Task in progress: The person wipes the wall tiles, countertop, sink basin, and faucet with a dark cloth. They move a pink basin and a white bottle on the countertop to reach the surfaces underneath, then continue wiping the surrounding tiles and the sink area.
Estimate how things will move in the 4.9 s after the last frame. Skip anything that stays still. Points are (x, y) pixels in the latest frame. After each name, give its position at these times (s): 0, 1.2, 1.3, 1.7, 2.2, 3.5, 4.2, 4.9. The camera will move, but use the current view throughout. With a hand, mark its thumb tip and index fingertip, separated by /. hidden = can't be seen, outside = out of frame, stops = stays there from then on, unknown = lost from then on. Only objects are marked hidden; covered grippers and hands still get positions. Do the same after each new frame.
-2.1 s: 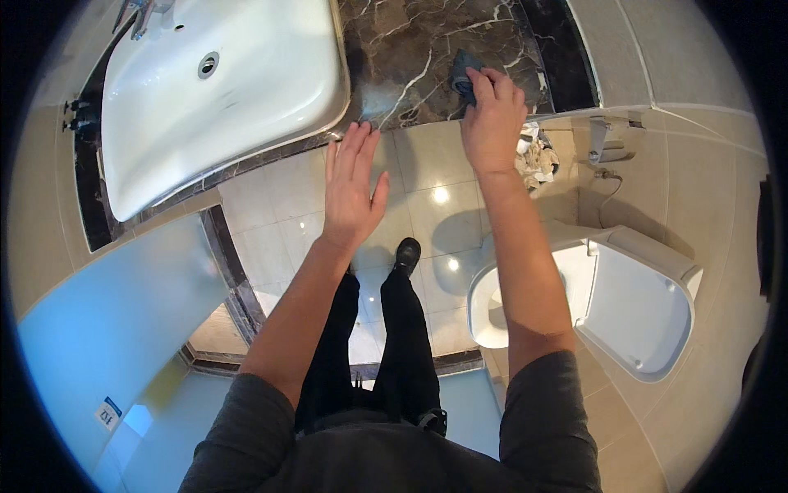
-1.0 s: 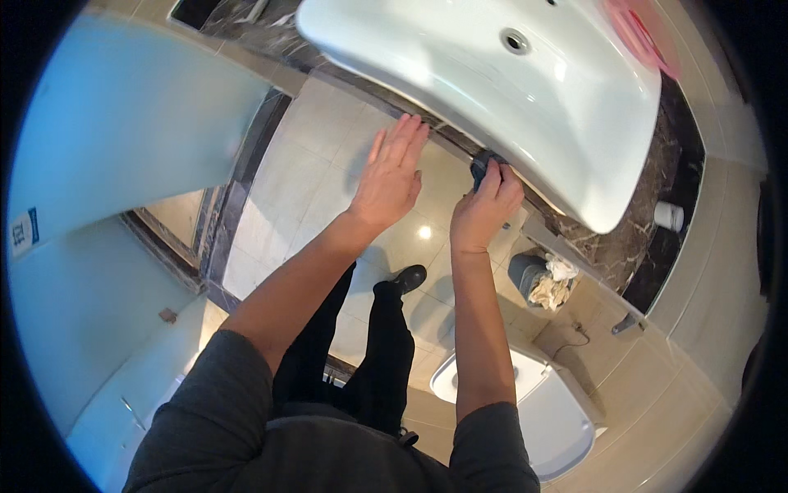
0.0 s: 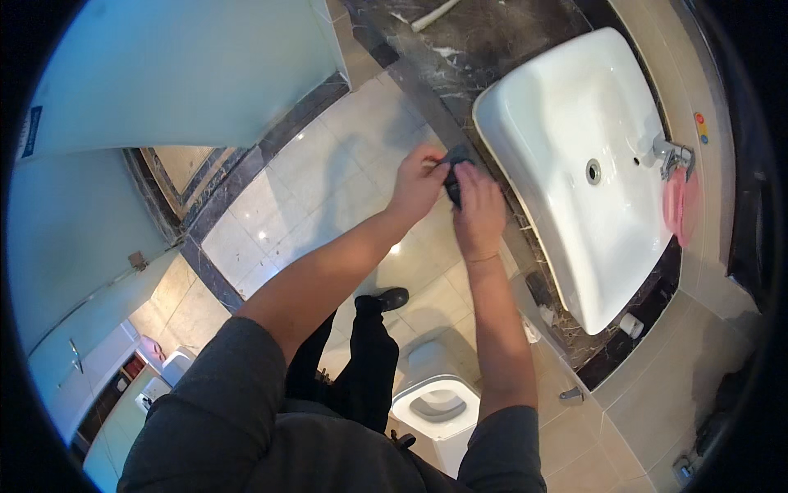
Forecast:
dark gray cloth: (456, 173) (423, 97) (420, 81) (386, 57) (361, 30) (475, 173) (507, 221) (518, 248)
left hand: (447, 167)/(442, 157) (407, 99)/(409, 96) (411, 91)/(412, 83) (380, 59)/(380, 57) (351, 35)/(359, 33) (456, 178)/(466, 165) (492, 216)/(506, 213) (504, 240)/(519, 247)
right hand: (460, 192)/(459, 165) (407, 117)/(405, 107) (410, 106)/(408, 97) (381, 79)/(381, 67) (360, 55)/(356, 39) (463, 188)/(466, 178) (499, 225)/(506, 222) (512, 242)/(515, 251)

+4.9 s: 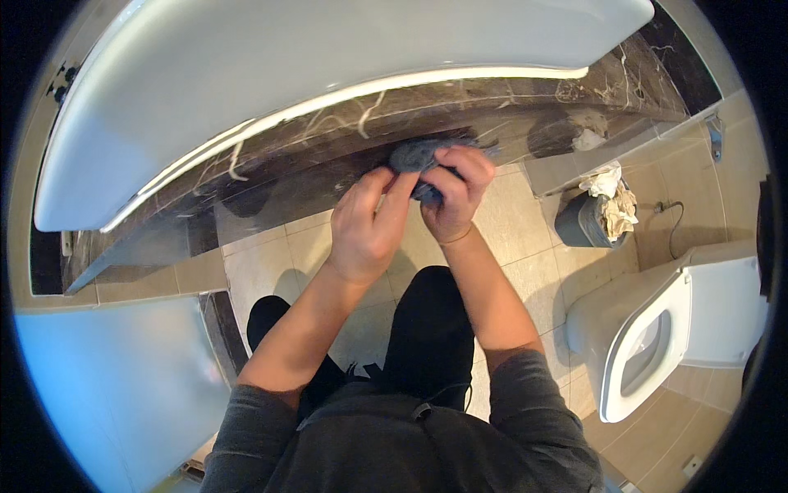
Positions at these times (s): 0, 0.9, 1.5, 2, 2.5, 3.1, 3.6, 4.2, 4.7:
dark gray cloth: (421, 165) (515, 143) (550, 141) (552, 145) (556, 150) (569, 154) (603, 146) (617, 153) (486, 166)
left hand: (399, 189)/(412, 164) (491, 175)/(510, 151) (519, 171)/(545, 146) (523, 177)/(546, 149) (534, 175)/(555, 148) (550, 179)/(563, 152) (585, 175)/(598, 151) (589, 187)/(617, 164) (455, 197)/(481, 168)
right hand: (411, 173)/(422, 173) (507, 158)/(521, 155) (543, 150)/(557, 149) (547, 156)/(559, 154) (549, 153)/(561, 155) (558, 154)/(573, 158) (588, 144)/(599, 146) (589, 157)/(607, 160) (473, 177)/(486, 163)

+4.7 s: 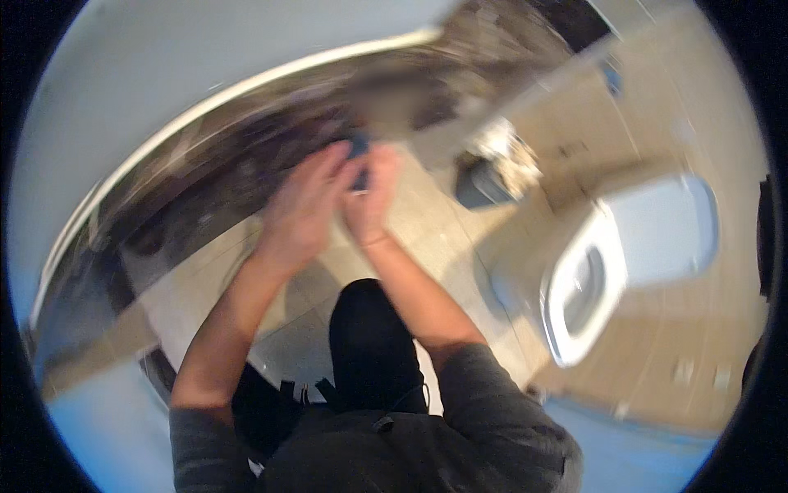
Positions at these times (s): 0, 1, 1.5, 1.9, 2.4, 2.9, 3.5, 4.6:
dark gray cloth: (357, 157) (610, 318) (681, 332) (679, 337) (677, 368) (636, 416) (649, 339) (659, 36)
white toilet lid: (664, 230) (664, 230) (664, 230) (675, 235) (618, 279) (553, 279) (671, 259) (671, 259)
left hand: (329, 196)/(349, 161) (605, 346)/(624, 321) (703, 244)/(709, 240) (696, 219)/(696, 207) (624, 324)/(637, 324) (519, 336)/(530, 343) (638, 315)/(655, 293) (671, 47)/(668, 38)
right hand: (347, 170)/(356, 154) (589, 333)/(609, 294) (680, 332)/(685, 327) (677, 341)/(681, 337) (676, 370)/(679, 371) (634, 421)/(640, 415) (648, 358)/(655, 334) (646, 45)/(659, 30)

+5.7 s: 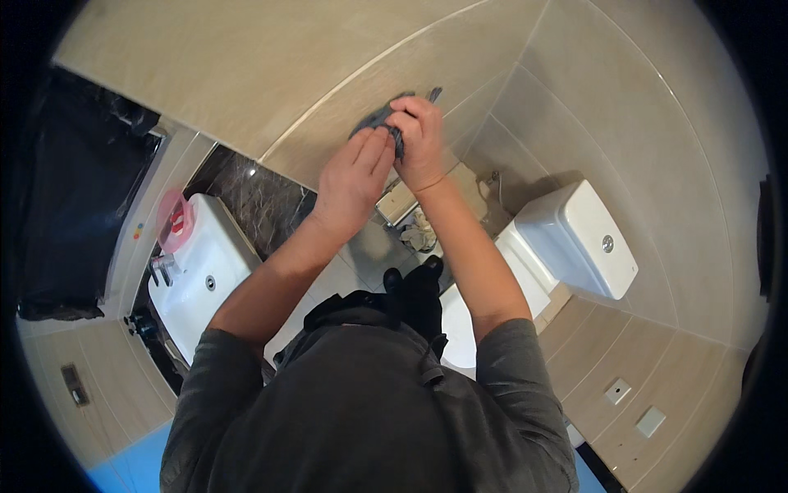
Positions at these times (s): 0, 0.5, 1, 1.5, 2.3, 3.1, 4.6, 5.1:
dark gray cloth: (385, 124) (399, 145) (393, 141) (408, 147) (424, 97) (300, 57) (205, 66) (195, 20)
left hand: (379, 165)/(390, 139) (391, 175)/(397, 154) (392, 167)/(397, 143) (404, 172)/(409, 156) (427, 133)/(436, 106) (321, 120)/(328, 81) (226, 119)/(212, 81) (202, 71)/(189, 31)
right hand: (388, 131)/(390, 119) (396, 153)/(398, 137) (396, 144)/(397, 127) (405, 152)/(408, 138) (423, 109)/(430, 90) (323, 77)/(315, 44) (230, 63)/(190, 37) (226, 26)/outside

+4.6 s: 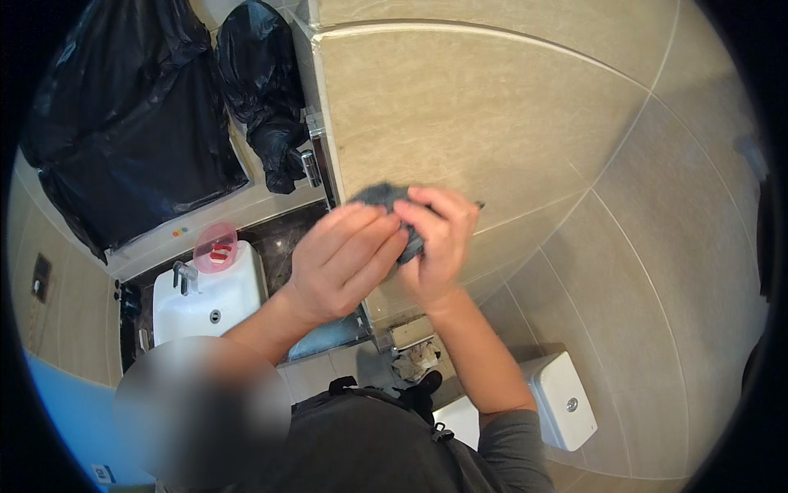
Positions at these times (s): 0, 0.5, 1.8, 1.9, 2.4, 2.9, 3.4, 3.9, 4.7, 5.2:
dark gray cloth: (392, 212) (407, 189) (508, 149) (496, 149) (527, 102) (556, 73) (535, 169) (529, 205) (564, 137) (568, 108)
left hand: (386, 248)/(396, 228) (399, 223)/(410, 202) (487, 213)/(509, 181) (482, 202)/(501, 170) (495, 143)/(531, 124) (512, 99)/(558, 88) (512, 197)/(535, 183) (512, 236)/(530, 220) (549, 174)/(571, 158) (559, 140)/(576, 124)
right hand: (398, 214)/(399, 196) (409, 194)/(415, 171) (492, 171)/(513, 154) (481, 159)/(504, 143) (512, 121)/(535, 101) (543, 95)/(553, 64) (527, 170)/(537, 160) (516, 211)/(530, 203) (549, 144)/(572, 135) (555, 120)/(574, 107)

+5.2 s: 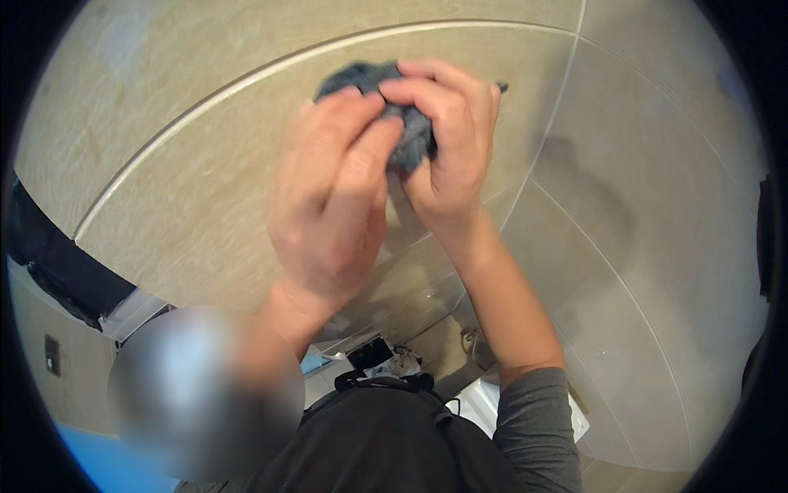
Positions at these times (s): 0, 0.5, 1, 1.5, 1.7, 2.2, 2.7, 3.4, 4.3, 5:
dark gray cloth: (384, 108) (405, 124) (422, 148) (445, 219) (460, 162) (478, 158) (485, 155) (496, 91) (487, 111) (543, 96)
left hand: (378, 161)/(390, 132) (389, 167)/(403, 136) (408, 194)/(423, 166) (434, 249)/(445, 227) (452, 202)/(465, 175) (466, 189)/(481, 170) (472, 178)/(488, 164) (483, 122)/(497, 104) (484, 148)/(498, 119) (538, 113)/(552, 93)
right hand: (384, 128)/(390, 103) (406, 129)/(405, 110) (429, 156)/(423, 142) (445, 222)/(448, 207) (454, 173)/(465, 157) (473, 170)/(482, 153) (473, 160)/(487, 145) (492, 113)/(500, 83) (474, 124)/(494, 98) (534, 104)/(547, 84)

